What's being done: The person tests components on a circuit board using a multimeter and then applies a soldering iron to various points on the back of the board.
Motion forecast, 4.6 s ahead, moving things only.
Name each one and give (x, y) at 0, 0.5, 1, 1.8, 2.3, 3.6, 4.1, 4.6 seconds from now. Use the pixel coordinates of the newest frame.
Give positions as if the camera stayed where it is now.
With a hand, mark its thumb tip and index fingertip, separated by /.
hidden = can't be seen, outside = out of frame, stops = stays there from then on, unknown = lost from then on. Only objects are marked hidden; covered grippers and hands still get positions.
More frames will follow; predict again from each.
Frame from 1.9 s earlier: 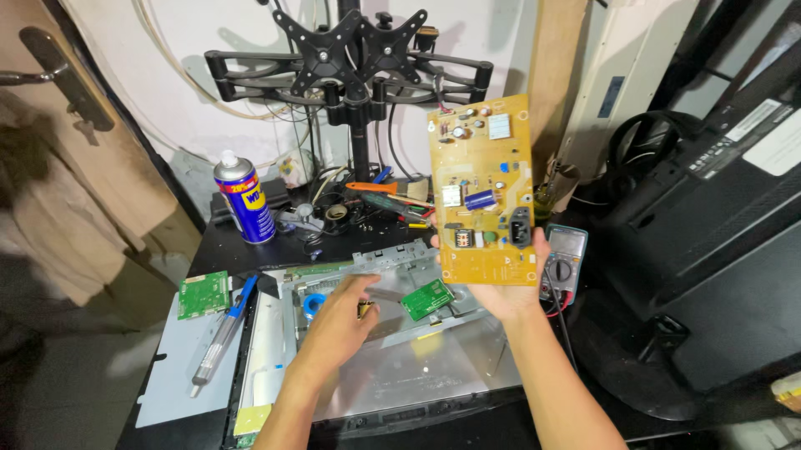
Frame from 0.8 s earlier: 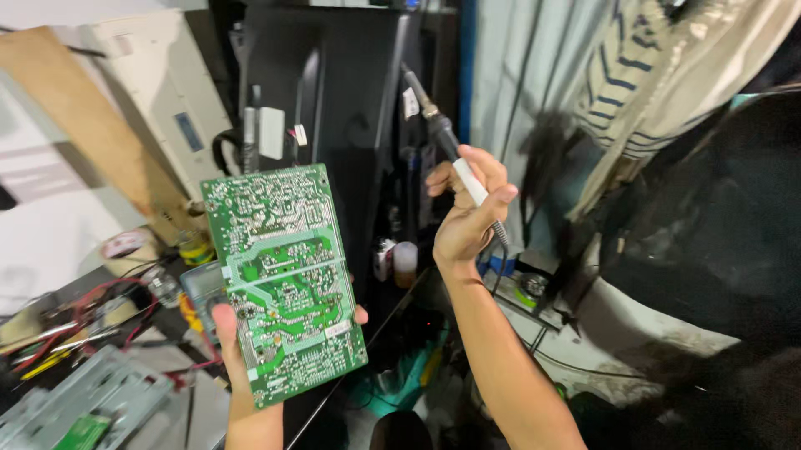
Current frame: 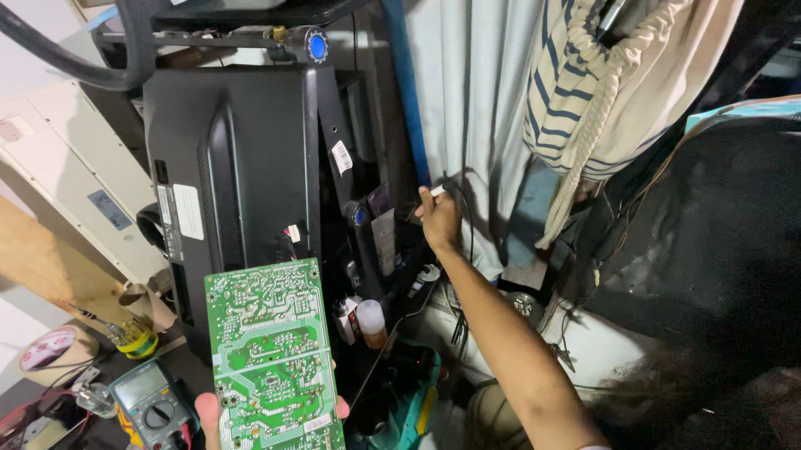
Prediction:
yellow circuit board with green back: (275, 365) (278, 352) outside outside outside outside stops
soldering iron: (436, 191) (413, 211) hidden hidden hidden hidden hidden hidden
left hand: (203, 385)/(296, 335) (198, 376)/(293, 323) outside/(94, 435) outside outside outside unknown
right hand: (422, 189)/(424, 199) (399, 219)/(398, 224) (386, 213)/(371, 236) outside outside outside outside outside

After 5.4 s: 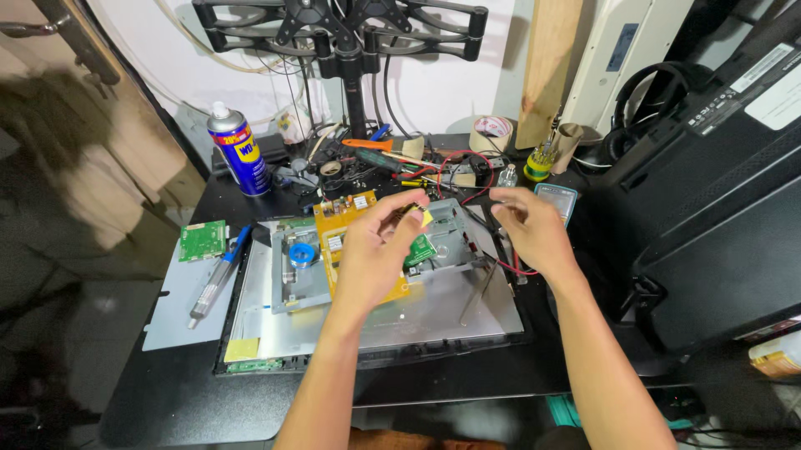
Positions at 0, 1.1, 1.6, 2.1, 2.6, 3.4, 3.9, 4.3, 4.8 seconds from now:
small yellow transformer: (418, 216) (388, 201) (373, 199) (368, 199) (367, 199) (366, 198) (366, 197) (369, 199) (374, 202)
black multimeter probe: hidden (579, 214) (575, 217) (576, 215) (577, 213) (575, 211) (576, 210) (558, 197) (498, 236)
left hand: (418, 217)/(423, 199) (385, 192)/(389, 182) (365, 194)/(371, 180) (360, 196)/(364, 181) (360, 196)/(364, 180) (359, 196)/(362, 180) (358, 196)/(362, 180) (361, 196)/(364, 180) (368, 199)/(370, 183)
right hand: (494, 212)/(492, 192) (565, 208)/(577, 198) (553, 220)/(563, 198) (555, 219)/(561, 200) (555, 217)/(562, 198) (553, 217)/(560, 198) (553, 215)/(561, 196) (547, 194)/(558, 182) (485, 240)/(483, 227)

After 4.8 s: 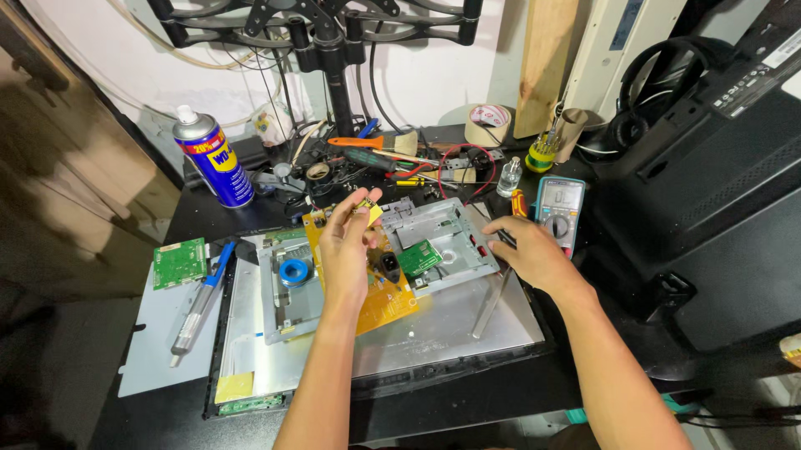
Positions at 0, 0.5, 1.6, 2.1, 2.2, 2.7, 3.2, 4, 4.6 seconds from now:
small yellow transformer: (370, 212) (368, 212) (378, 222) (396, 245) (395, 248) (384, 241) (360, 240) (348, 236) (351, 237)
red multimeter probe: (483, 251) (483, 251) (459, 207) (440, 217) (439, 222) (430, 217) (412, 231) (394, 234) (387, 233)
black multimeter probe: (506, 238) (503, 243) (460, 191) (437, 213) (437, 215) (430, 193) (416, 202) (403, 212) (401, 212)
left hand: (364, 210)/(363, 191) (361, 210)/(361, 192) (400, 216)/(399, 207) (415, 244)/(419, 246) (420, 246)/(421, 248) (412, 233)/(416, 233) (387, 236)/(391, 233) (354, 251)/(348, 216) (359, 250)/(353, 219)
right hand: (492, 243)/(488, 228) (496, 251)/(485, 239) (468, 165)/(456, 172) (462, 171)/(441, 176) (462, 172)/(437, 174) (463, 183)/(439, 156) (416, 208)/(403, 205) (412, 217)/(401, 205) (404, 219)/(395, 207)

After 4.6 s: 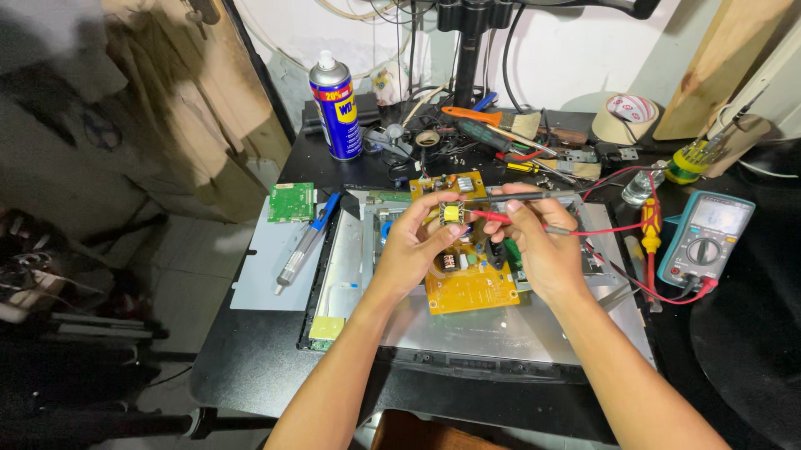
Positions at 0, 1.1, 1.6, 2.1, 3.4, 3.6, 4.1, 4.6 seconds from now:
red multimeter probe: (496, 217) (495, 217) (495, 219) (496, 220) (487, 230) stops
right hand: (513, 206)/(504, 191) (512, 205)/(501, 194) (511, 206)/(500, 196) (511, 207)/(500, 196) (497, 215)/(489, 196) stops

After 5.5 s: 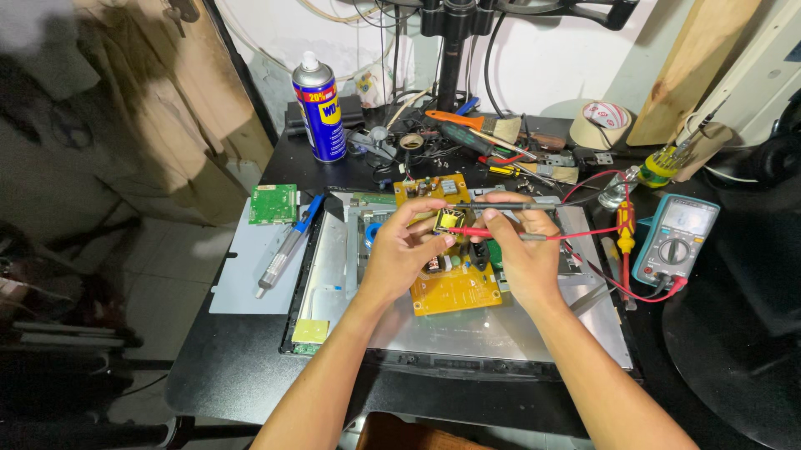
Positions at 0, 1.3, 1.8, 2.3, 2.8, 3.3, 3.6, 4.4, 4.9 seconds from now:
small yellow transformer: (448, 221) (456, 220) (458, 220) (458, 221) (459, 220) (455, 221) (441, 222) (431, 223) (431, 223)
left hand: (450, 241)/(442, 205) (457, 241)/(457, 203) (453, 232)/(454, 203) (453, 233)/(455, 206) (452, 234)/(454, 203) (448, 232)/(449, 204) (426, 217)/(441, 203) (415, 214)/(436, 202) (413, 215)/(432, 199)

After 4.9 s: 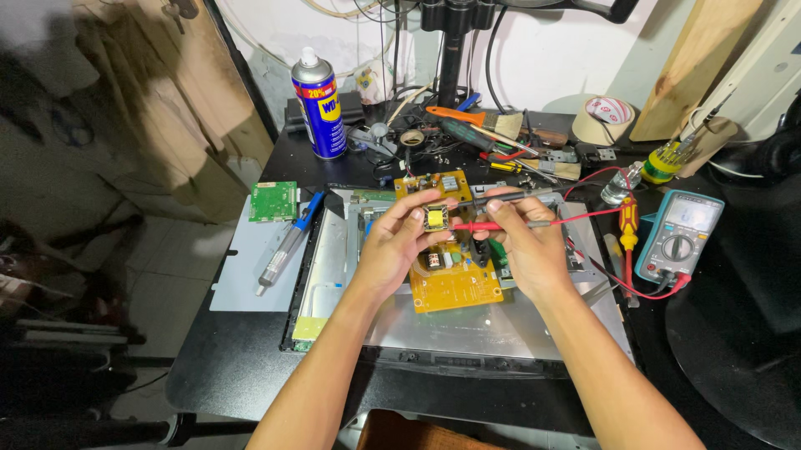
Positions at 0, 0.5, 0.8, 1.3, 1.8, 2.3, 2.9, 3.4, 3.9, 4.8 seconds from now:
left hand: (418, 210)/(438, 195) (445, 234)/(439, 185) (443, 231)/(439, 193) (440, 228)/(438, 194) (441, 228)/(439, 194) (442, 228)/(439, 192) (452, 229)/(448, 194) (454, 231)/(450, 195) (452, 231)/(446, 190) (444, 232)/(448, 189)

